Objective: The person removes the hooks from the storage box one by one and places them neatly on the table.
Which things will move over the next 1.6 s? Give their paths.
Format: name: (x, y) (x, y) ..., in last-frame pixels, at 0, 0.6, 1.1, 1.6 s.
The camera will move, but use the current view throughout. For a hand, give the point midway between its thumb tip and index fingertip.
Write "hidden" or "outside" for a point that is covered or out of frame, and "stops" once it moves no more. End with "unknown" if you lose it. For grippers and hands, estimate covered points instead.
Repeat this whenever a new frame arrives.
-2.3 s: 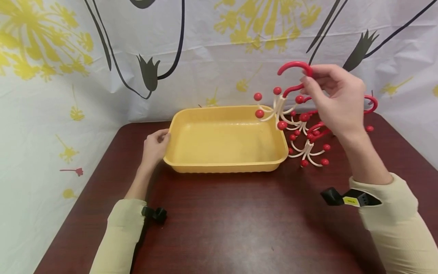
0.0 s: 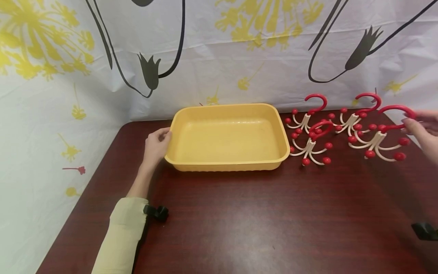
red and cream multi-prong hook: (379, 136) (369, 146) (368, 147) hidden
right hand: (412, 114) (400, 128) (400, 131) unknown

